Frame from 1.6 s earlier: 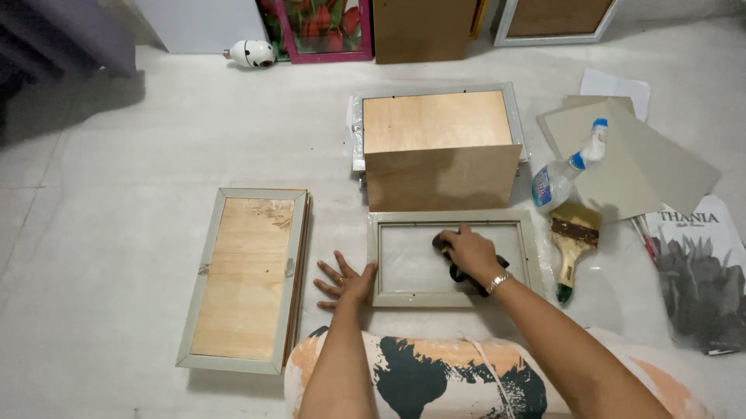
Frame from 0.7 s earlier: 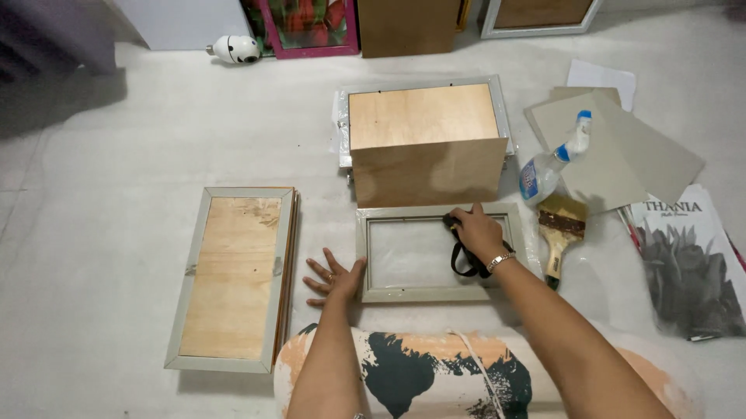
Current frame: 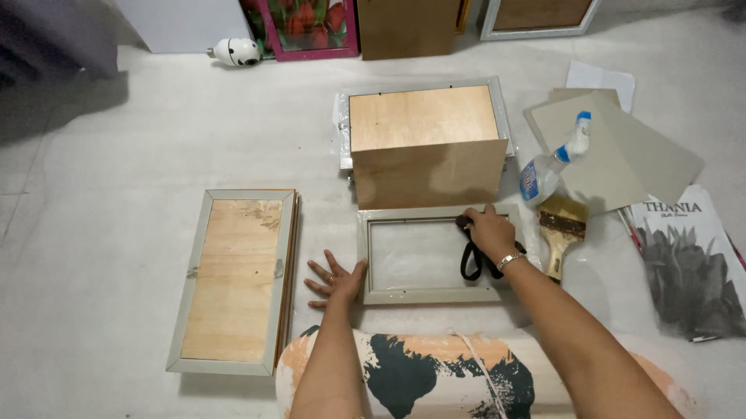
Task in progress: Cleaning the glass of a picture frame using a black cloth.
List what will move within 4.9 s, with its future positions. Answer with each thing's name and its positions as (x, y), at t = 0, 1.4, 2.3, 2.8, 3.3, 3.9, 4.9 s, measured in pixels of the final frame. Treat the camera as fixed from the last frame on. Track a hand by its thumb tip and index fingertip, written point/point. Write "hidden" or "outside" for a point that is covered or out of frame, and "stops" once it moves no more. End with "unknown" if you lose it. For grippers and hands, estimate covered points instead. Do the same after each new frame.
black cloth: (480, 244) (497, 267) (500, 257) (510, 293) (451, 281) (462, 279) (405, 255)
right hand: (469, 226)/(466, 216) (489, 250)/(478, 242) (496, 235)/(494, 225) (501, 281)/(498, 267) (426, 271)/(419, 274) (448, 270)/(434, 274) (397, 253)/(384, 248)

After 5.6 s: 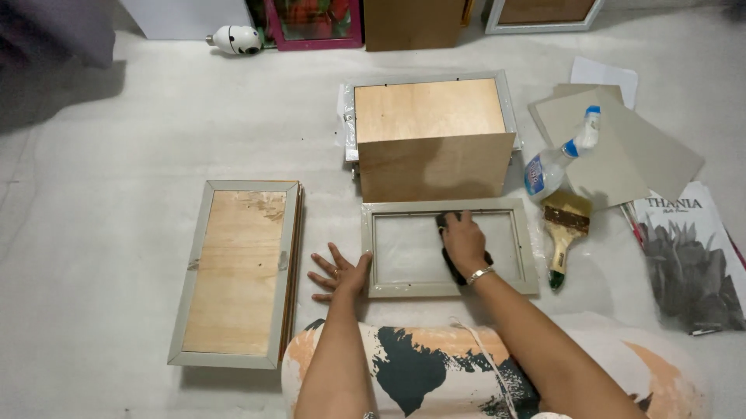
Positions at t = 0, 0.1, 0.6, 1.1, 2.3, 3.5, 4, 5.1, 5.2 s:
black cloth: (457, 247) (431, 245) (399, 251) (398, 241) (447, 252) (421, 259) (367, 276) stops
left hand: (369, 253)/(328, 246) (369, 253)/(328, 246) (369, 253)/(330, 245) (369, 253)/(329, 244) (367, 252)/(328, 244) (441, 255)/(453, 241) (375, 272)/(386, 270) stops
right hand: (447, 231)/(449, 220) (421, 232)/(422, 222) (387, 235)/(381, 230) (383, 224)/(379, 221) (445, 230)/(455, 227) (491, 246)/(489, 239) (508, 247)/(523, 238) (505, 244)/(521, 236) (500, 245)/(517, 236)

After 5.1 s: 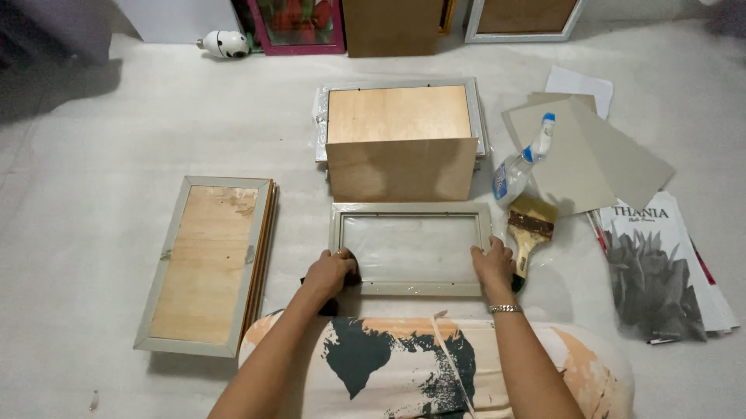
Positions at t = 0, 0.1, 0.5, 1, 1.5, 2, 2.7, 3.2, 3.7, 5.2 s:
black cloth: (338, 277) (340, 280) (365, 249) (381, 284) (414, 256) (428, 240) (452, 258) (441, 276) (456, 242) (351, 269)
left hand: (340, 273)/(353, 272) (342, 271)/(353, 268) (363, 227)/(365, 218) (394, 272)/(395, 259) (426, 263)/(425, 243) (428, 232)/(433, 215) (450, 243)/(457, 231) (449, 265)/(463, 259) (466, 221)/(469, 210) (362, 265)/(371, 267)
right hand: (473, 248)/(491, 241) (469, 249)/(487, 241) (468, 253)/(483, 247) (464, 254)/(479, 247) (464, 253)/(477, 248) (466, 253)/(479, 246) (484, 252)/(486, 240) (477, 251)/(482, 242) (484, 250)/(487, 243) (487, 242)/(485, 239)

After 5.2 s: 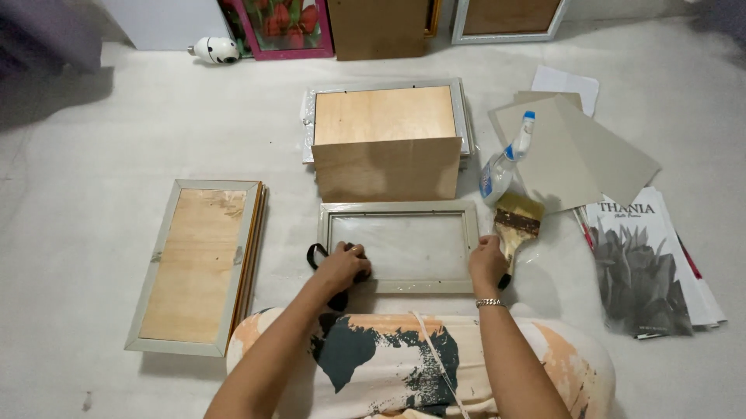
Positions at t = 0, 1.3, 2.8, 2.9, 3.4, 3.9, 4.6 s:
black cloth: (344, 276) (396, 245) (431, 242) (402, 249) (381, 254) (439, 260) (364, 263)
left hand: (355, 271)/(364, 273) (411, 235)/(410, 221) (445, 241)/(455, 236) (415, 241)/(425, 231) (378, 233)/(373, 222) (450, 254)/(458, 249) (377, 266)/(389, 265)

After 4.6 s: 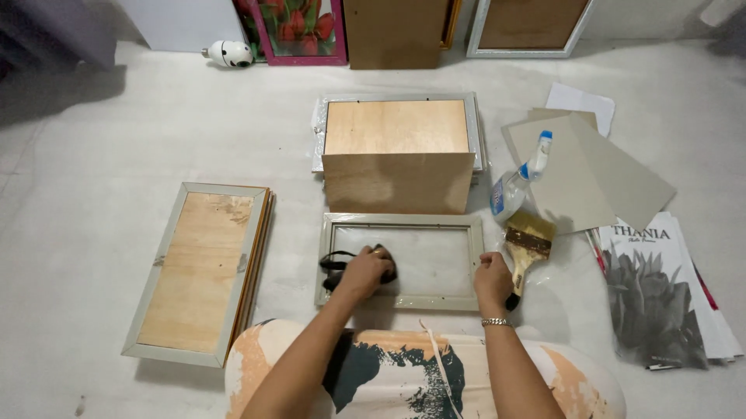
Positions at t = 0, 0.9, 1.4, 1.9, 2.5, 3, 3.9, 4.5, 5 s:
black cloth: (365, 269) (330, 273) (383, 274) (441, 281) (321, 277) (428, 281) (456, 264) (431, 262) (407, 308)
left hand: (378, 272)/(390, 272) (344, 276)/(352, 282) (399, 277)/(402, 280) (455, 286)/(465, 286) (338, 283)/(344, 285) (451, 284)/(452, 289) (464, 246)/(467, 243) (437, 244)/(449, 237) (414, 308)/(424, 293)

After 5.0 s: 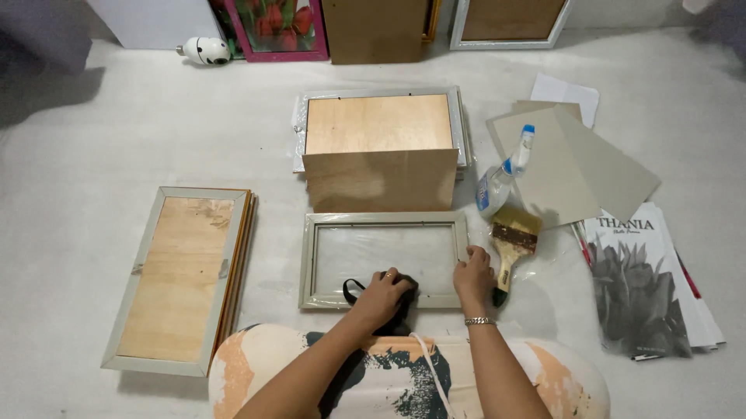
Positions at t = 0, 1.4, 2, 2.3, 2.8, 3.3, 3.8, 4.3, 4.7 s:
black cloth: (390, 303) (356, 280) (345, 256) (333, 299) (344, 259) (343, 312) (352, 263) (353, 260) (387, 263)
left hand: (398, 302)/(407, 288) (357, 264)/(369, 253) (345, 235)/(355, 224) (332, 288)/(342, 278) (334, 235)/(337, 229) (330, 281)/(332, 288) (329, 232)/(333, 238) (327, 234)/(332, 239) (370, 235)/(370, 237)

